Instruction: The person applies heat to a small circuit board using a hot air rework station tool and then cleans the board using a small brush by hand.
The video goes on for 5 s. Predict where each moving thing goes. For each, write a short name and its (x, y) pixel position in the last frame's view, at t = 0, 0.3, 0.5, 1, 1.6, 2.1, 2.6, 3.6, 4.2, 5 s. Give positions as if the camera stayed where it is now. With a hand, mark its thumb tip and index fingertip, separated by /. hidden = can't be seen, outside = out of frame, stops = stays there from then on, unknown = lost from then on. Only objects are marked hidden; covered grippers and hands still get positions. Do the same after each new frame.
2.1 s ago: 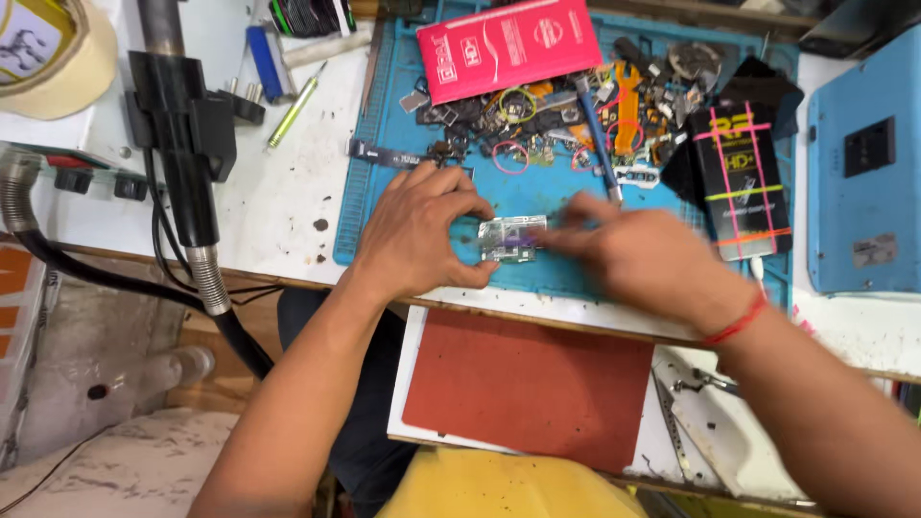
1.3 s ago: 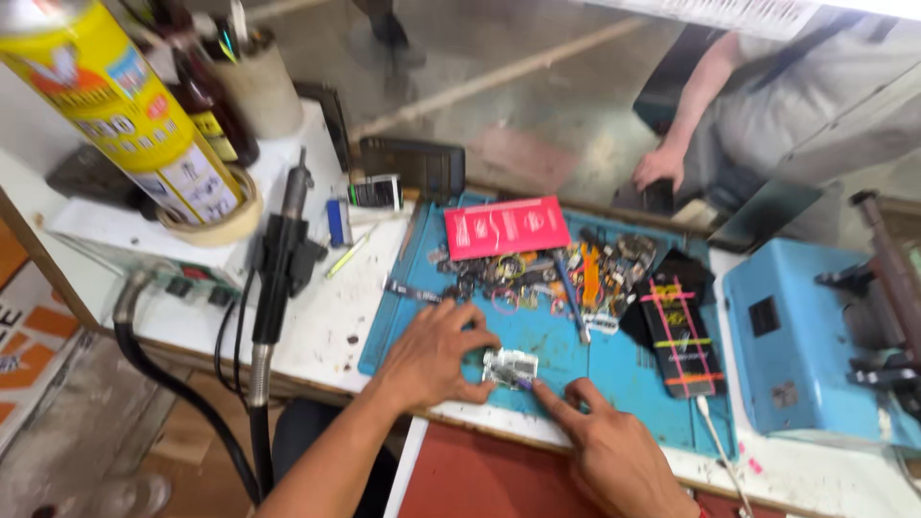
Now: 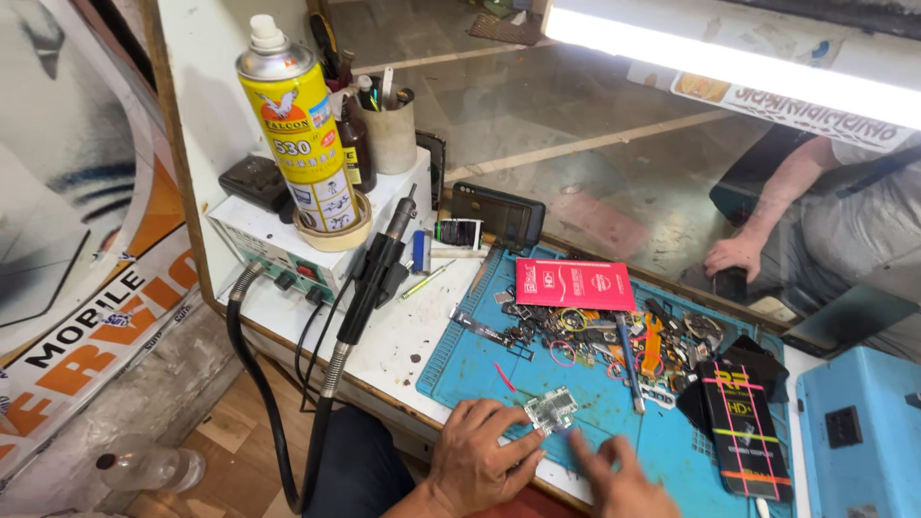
small circuit board: (551, 410) (550, 406) (550, 406) (551, 407) (548, 422) (548, 422) (548, 418) (548, 420) (552, 418) (559, 445)
small purple brush: (563, 429) (571, 432) (549, 433) (579, 429) (579, 436) (571, 431) (545, 448) (572, 426) (549, 447) (590, 442)
left hand: (539, 456)/(540, 437) (534, 449)/(536, 436) (534, 450)/(538, 435) (534, 453)/(536, 437) (545, 450)/(529, 404) (539, 452)/(534, 390) (534, 452)/(530, 388) (538, 450)/(535, 387) (537, 450)/(536, 389) (540, 471)/(538, 416)
right hand: (604, 476)/(578, 424) (609, 482)/(579, 423) (600, 485)/(574, 428) (618, 481)/(594, 427) (597, 511)/(575, 445) (597, 503)/(572, 436) (593, 504)/(569, 446) (599, 485)/(571, 438) (599, 497)/(573, 439) (573, 474)/(562, 399)

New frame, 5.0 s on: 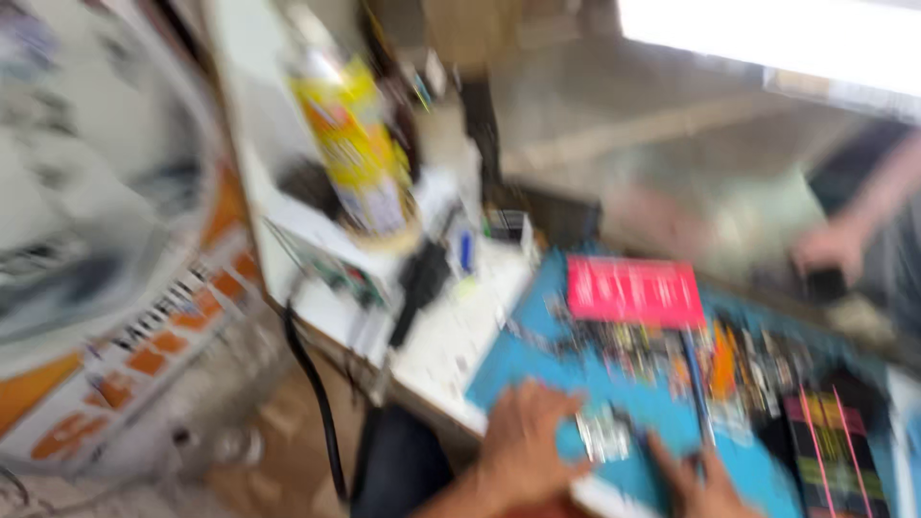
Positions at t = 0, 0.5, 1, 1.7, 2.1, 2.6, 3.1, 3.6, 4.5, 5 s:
small circuit board: (604, 433) (605, 419) (593, 405) (591, 396) (591, 403) (588, 404) (584, 402) (583, 399) (578, 397) (589, 393)
small purple brush: (638, 432) (609, 427) (583, 423) (622, 408) (596, 428) (604, 418) (629, 411) (616, 399) (601, 396) (604, 412)
left hand: (584, 459)/(581, 403) (588, 452)/(582, 387) (579, 430)/(572, 370) (574, 427)/(571, 367) (574, 433)/(571, 369) (577, 430)/(571, 369) (573, 427)/(568, 364) (571, 431)/(571, 370) (568, 424)/(567, 363) (576, 420)/(575, 364)

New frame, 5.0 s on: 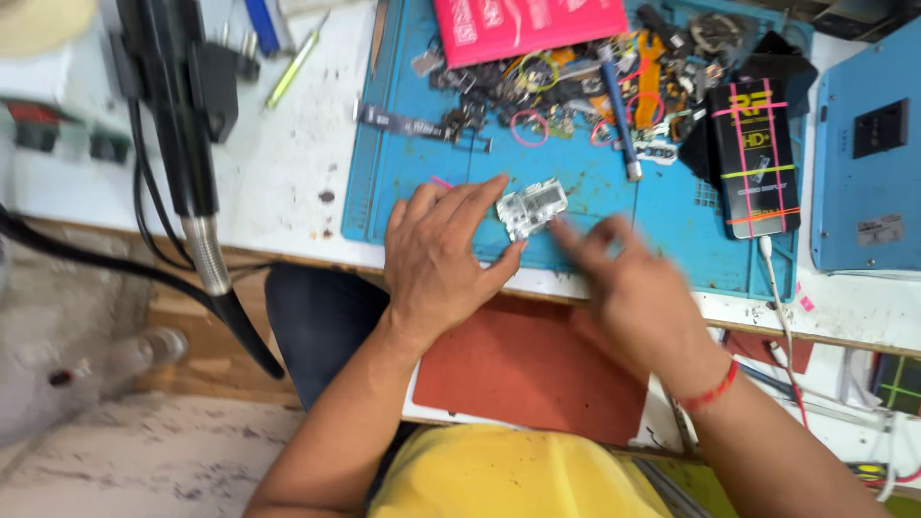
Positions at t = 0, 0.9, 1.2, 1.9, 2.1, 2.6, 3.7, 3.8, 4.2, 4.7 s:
small purple brush: (551, 222) (566, 213) (532, 227) (527, 229) (526, 232) (528, 223) (540, 196) (524, 231) (570, 184) (545, 208)
left hand: (521, 246)/(505, 176) (520, 242)/(504, 178) (520, 241)/(506, 172) (520, 241)/(504, 174) (520, 240)/(505, 176) (522, 240)/(505, 174) (519, 240)/(502, 176) (521, 236)/(499, 171) (531, 230)/(505, 178) (518, 235)/(489, 193)
right hand: (602, 270)/(563, 212) (601, 291)/(574, 210) (590, 288)/(551, 211) (595, 278)/(552, 219) (602, 271)/(553, 215) (595, 267)/(547, 210) (584, 284)/(553, 212) (586, 273)/(545, 213) (612, 246)/(571, 187) (599, 260)/(559, 209)

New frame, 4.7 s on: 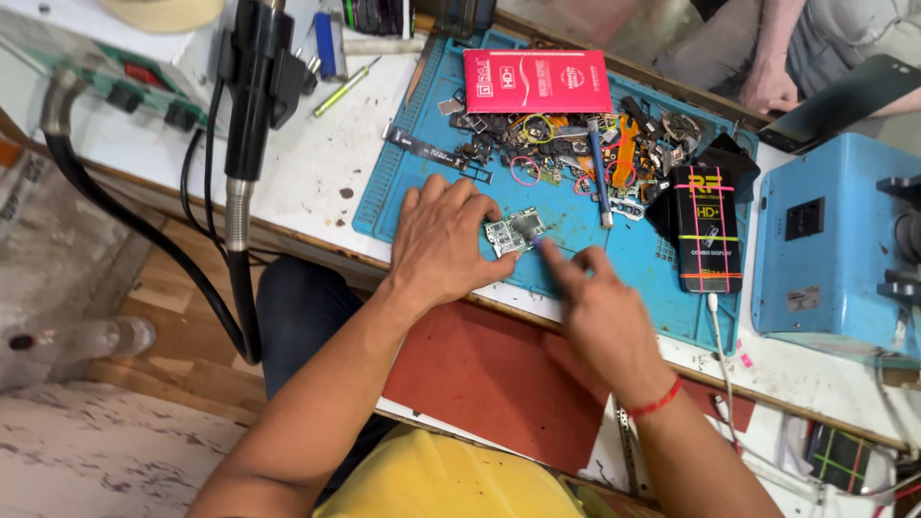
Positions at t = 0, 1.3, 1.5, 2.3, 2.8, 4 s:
small purple brush: (537, 240) (520, 256) (534, 253) (536, 250) (527, 252) (520, 255)
left hand: (511, 259)/(491, 220) (516, 266)/(492, 226) (519, 270)/(494, 226) (516, 266)/(494, 224) (525, 260)/(489, 223) (518, 264)/(512, 209)

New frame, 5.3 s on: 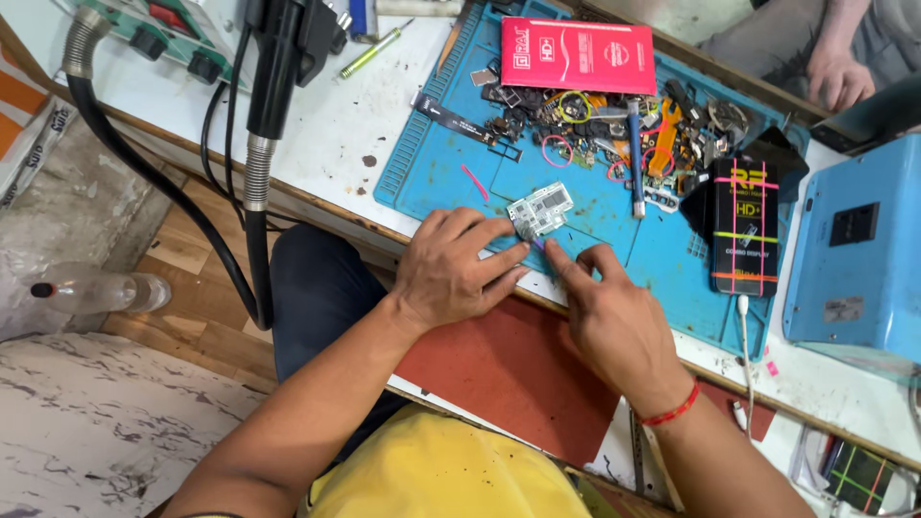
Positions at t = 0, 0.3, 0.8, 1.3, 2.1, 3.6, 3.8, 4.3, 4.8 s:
small purple brush: (540, 242) (555, 221) (567, 223) (564, 209) (554, 218) (564, 238) (568, 210) (561, 218) (547, 234)
left hand: (520, 273)/(523, 250) (522, 270)/(523, 250) (530, 250)/(512, 205) (521, 251)/(502, 208) outside (538, 256)/(520, 207) (535, 255)/(519, 211) (531, 252)/(510, 209) (525, 258)/(522, 238)
right hand: (582, 295)/(556, 242) (593, 262)/(567, 219) (596, 268)/(569, 220) (587, 259)/(561, 217) (586, 274)/(558, 223) (589, 302)/(570, 246) (587, 283)/(564, 225) (586, 287)/(557, 229) (581, 286)/(553, 231)

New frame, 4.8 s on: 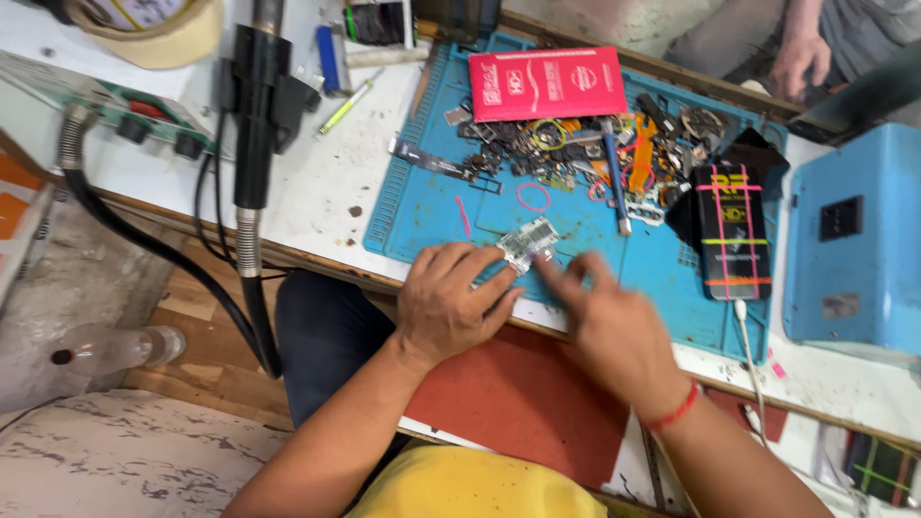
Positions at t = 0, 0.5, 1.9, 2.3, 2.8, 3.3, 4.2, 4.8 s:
small purple brush: (538, 259) (529, 258) (541, 263) (563, 233) (552, 253) (547, 261) (557, 223) (534, 251)
left hand: (518, 288)/(511, 269) (524, 286)/(506, 248) (530, 279)/(506, 238) (527, 279)/(506, 244) (525, 280)/(502, 244) (521, 280)/(496, 244) (516, 273)/(492, 237) (520, 272)/(497, 234)
right hand: (578, 308)/(543, 255) (580, 318)/(545, 256) (591, 305)/(550, 262) (600, 295)/(558, 249) (598, 297)/(549, 259) (592, 299)/(551, 260) (595, 280)/(553, 240) (589, 287)/(547, 243)

